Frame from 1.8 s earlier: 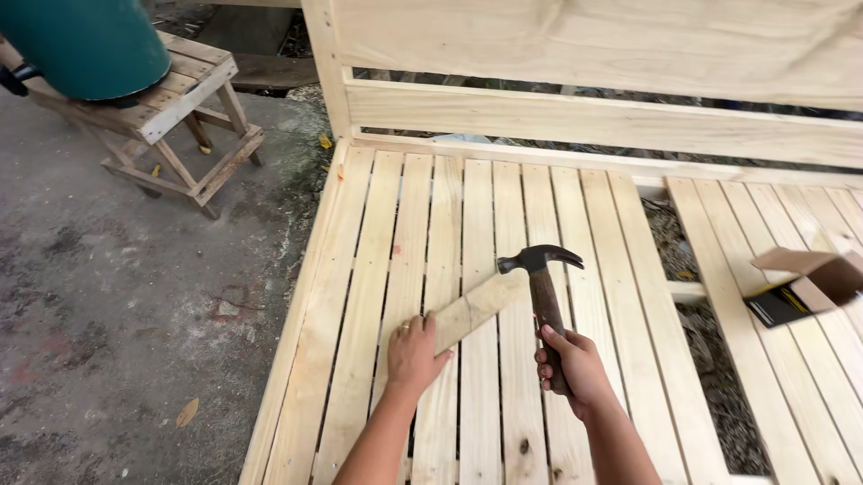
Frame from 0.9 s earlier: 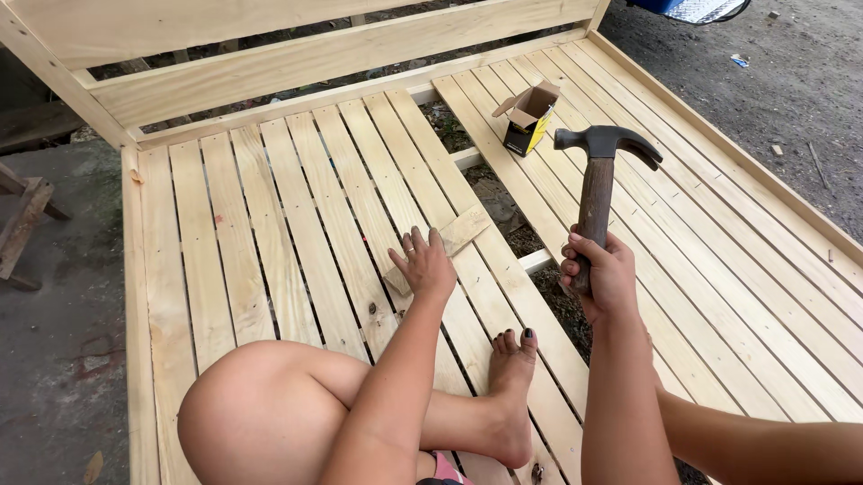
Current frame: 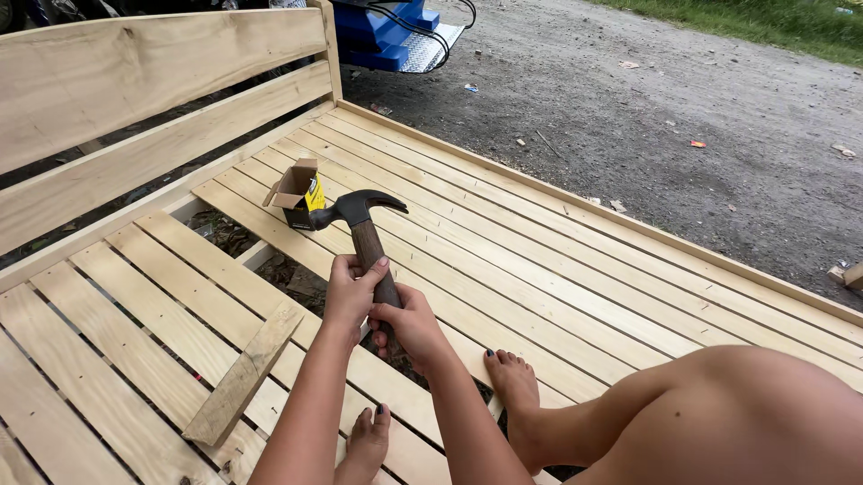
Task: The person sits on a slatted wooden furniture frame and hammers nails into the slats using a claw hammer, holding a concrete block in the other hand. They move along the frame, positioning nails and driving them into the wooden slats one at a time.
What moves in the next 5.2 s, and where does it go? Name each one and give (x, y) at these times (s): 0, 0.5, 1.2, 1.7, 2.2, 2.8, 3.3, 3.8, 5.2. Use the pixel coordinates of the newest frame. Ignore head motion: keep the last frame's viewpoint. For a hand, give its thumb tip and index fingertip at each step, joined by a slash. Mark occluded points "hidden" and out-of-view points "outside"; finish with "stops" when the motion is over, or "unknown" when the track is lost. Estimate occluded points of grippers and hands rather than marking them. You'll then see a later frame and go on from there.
claw hammer with wooden handle: (371, 256) (375, 275) (105, 349) outside outside outside outside (235, 423) outside
tapered wooden block: (245, 375) (245, 375) (245, 375) (245, 375) (245, 375) (245, 375) (245, 375) (245, 375) outside
left hand: (383, 258)/(368, 261) (375, 271)/(371, 283) (114, 423)/(112, 417) outside outside outside outside (195, 439)/(193, 431) outside
right hand: (368, 307)/(372, 306) (358, 312)/(366, 308) (122, 394)/(119, 384) outside outside outside outside (231, 476)/(242, 466) outside

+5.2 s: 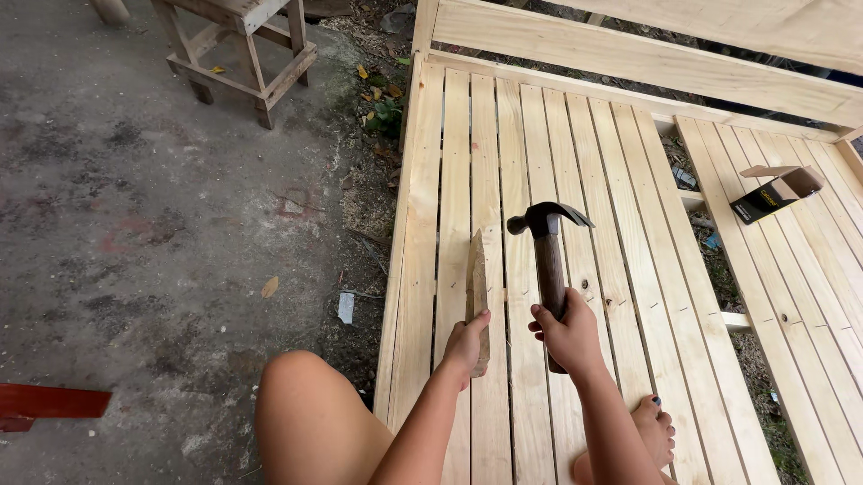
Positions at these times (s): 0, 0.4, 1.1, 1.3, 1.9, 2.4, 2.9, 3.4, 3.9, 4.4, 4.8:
claw hammer with wooden handle: (550, 269) (535, 272) (525, 316) (520, 351) (534, 340) (538, 340) (530, 338) (528, 332) (518, 333) (519, 330) (513, 327)
tapered wooden block: (479, 299) (483, 296) (486, 346) (482, 347) (485, 373) (483, 371) (484, 389) (471, 385) stops
left hand: (485, 312)/(482, 331) (496, 300)/(504, 321) (501, 347)/(490, 363) (489, 324)/(485, 343) (490, 348)/(485, 359) (486, 341)/(502, 352) (488, 353)/(484, 367) (477, 348)/(488, 361) (471, 343)/(479, 357) (469, 340)/(478, 360) (473, 338)/(488, 358)
right hand: (534, 304)/(543, 305) (525, 297)/(542, 314) (523, 333)/(531, 350) (516, 364)/(523, 382) (527, 360)/(539, 378) (531, 361)/(542, 376) (526, 361)/(539, 373) (525, 352)/(537, 368) (516, 352)/(526, 363) (519, 355)/(528, 365) (518, 330)/(533, 338)

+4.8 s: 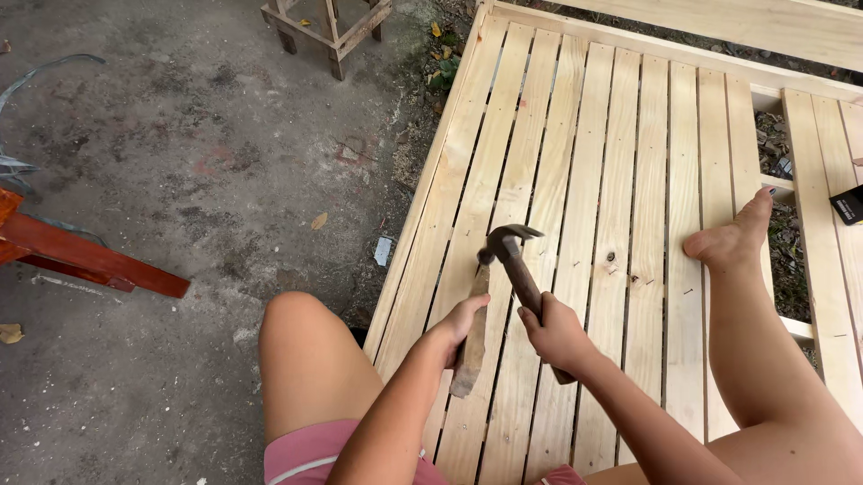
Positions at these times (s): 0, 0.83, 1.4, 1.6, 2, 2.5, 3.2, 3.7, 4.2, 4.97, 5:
claw hammer with wooden handle: (523, 286) (529, 242) (560, 187) (500, 243) (506, 259) (513, 243) (552, 255) (612, 214) (531, 273) (597, 313) (596, 311)
left hand: (487, 293)/(501, 318) (484, 285)/(484, 324) (486, 286)/(485, 331) (485, 279)/(486, 326) (485, 282)/(487, 331) (483, 274)/(486, 321) (449, 276)/(450, 295) (447, 279)/(449, 289) (475, 270)/(467, 303) (472, 290)/(475, 318) (472, 292)/(474, 319)
right hand: (527, 289)/(543, 300) (528, 271)/(542, 280) (541, 228)/(545, 233) (502, 262)/(513, 275) (506, 262)/(520, 262) (513, 262)/(526, 278) (539, 273)/(551, 282) (577, 242)/(582, 242) (524, 286)/(534, 304) (592, 320)/(579, 335) (591, 319)/(577, 334)

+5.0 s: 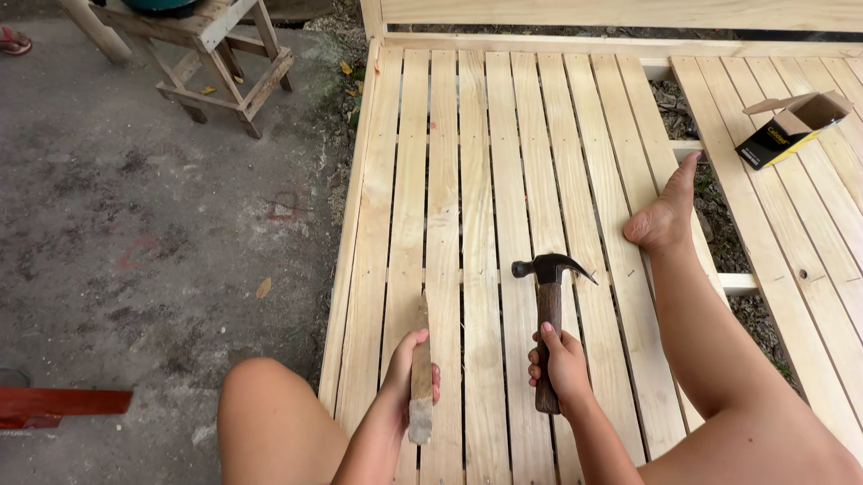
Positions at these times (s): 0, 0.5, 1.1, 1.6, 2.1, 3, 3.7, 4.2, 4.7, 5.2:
claw hammer with wooden handle: (549, 314) (540, 310) (511, 308) (567, 315) (560, 317) (613, 276) (547, 315) (559, 319) (536, 268) (557, 254)
tapered wooden block: (421, 370) (416, 378) (380, 360) (439, 366) (472, 383) (526, 379) (522, 379) stops
left hand: (423, 328)/(434, 354) (423, 349)/(432, 367) (392, 337)/(394, 345) (440, 342)/(454, 357) (477, 353)/(489, 369) (526, 345)/(547, 357) (519, 340)/(544, 347) (519, 335)/(546, 350) stops
right hand: (546, 324)/(538, 342) (538, 318)/(529, 336) (511, 314)/(500, 332) (557, 320)/(549, 334) (550, 323)/(545, 337) (608, 303)/(614, 325) (545, 333)/(568, 344) (560, 339)/(579, 359) (531, 288)/(545, 291) (552, 277)/(552, 273)

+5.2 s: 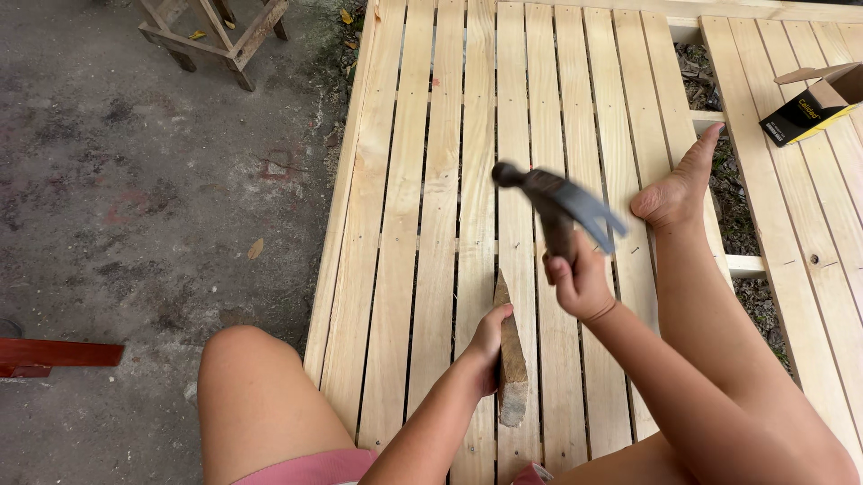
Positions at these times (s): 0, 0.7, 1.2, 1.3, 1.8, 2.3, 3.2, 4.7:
claw hammer with wooden handle: (558, 229) (514, 268) (514, 265) (514, 265) (522, 258) (516, 252) (542, 268) (588, 302)
tapered wooden block: (510, 353) (502, 341) (499, 335) (499, 336) (501, 335) (509, 315) (491, 321) (507, 332)
left hand: (511, 304)/(536, 323) (504, 298)/(519, 330) (501, 291)/(517, 332) (501, 291)/(516, 331) (502, 288)/(520, 320) (506, 269)/(527, 295) (497, 275)/(507, 314) (506, 285)/(524, 312)
right hand: (552, 253)/(552, 248) (515, 285)/(532, 292) (511, 289)/(530, 294) (511, 289)/(529, 293) (518, 282)/(531, 283) (512, 277)/(528, 278) (536, 289)/(553, 300) (584, 309)/(574, 329)

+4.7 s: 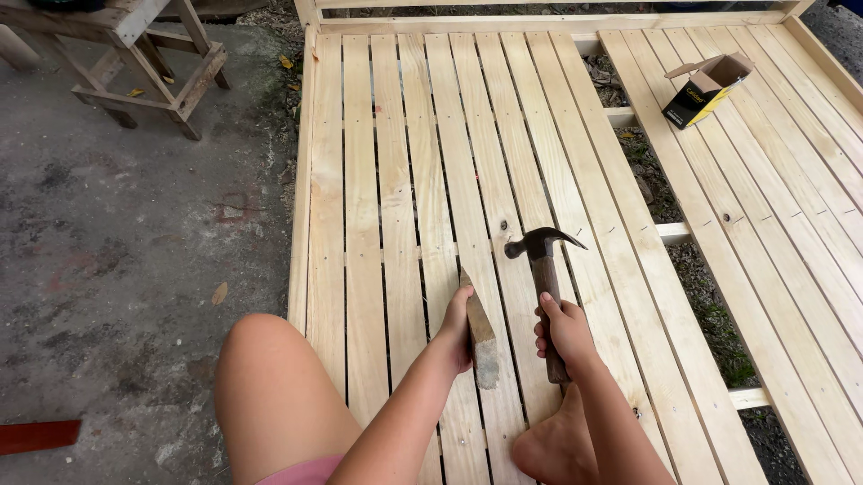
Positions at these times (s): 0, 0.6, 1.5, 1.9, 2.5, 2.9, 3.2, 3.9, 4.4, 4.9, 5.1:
claw hammer with wooden handle: (546, 288) (586, 291) (603, 193) (552, 253) (541, 227) (533, 268) (571, 239) (536, 283) (539, 278) (563, 275) (566, 267)
tapered wooden block: (479, 330) (481, 330) (515, 322) (516, 321) (512, 317) (506, 322) (508, 311) (477, 307) (486, 305) (498, 299) (502, 300)
left hand: (471, 285)/(492, 309) (481, 290)/(494, 317) (504, 279)/(524, 301) (503, 276)/(524, 301) (500, 276)/(522, 301) (496, 275)/(521, 306) (495, 270)/(520, 294) (479, 265)/(496, 302) (471, 263)/(499, 299) (495, 322)/(498, 309) (518, 309)/(484, 264)
right hand: (544, 294)/(539, 315) (582, 297)/(568, 313) (608, 206)/(605, 233) (554, 267)/(575, 284) (548, 235)/(570, 253) (534, 278)/(556, 295) (566, 253)/(580, 277) (536, 298)/(547, 317) (539, 293)/(549, 313) (562, 281)/(562, 304) (560, 281)/(568, 299)

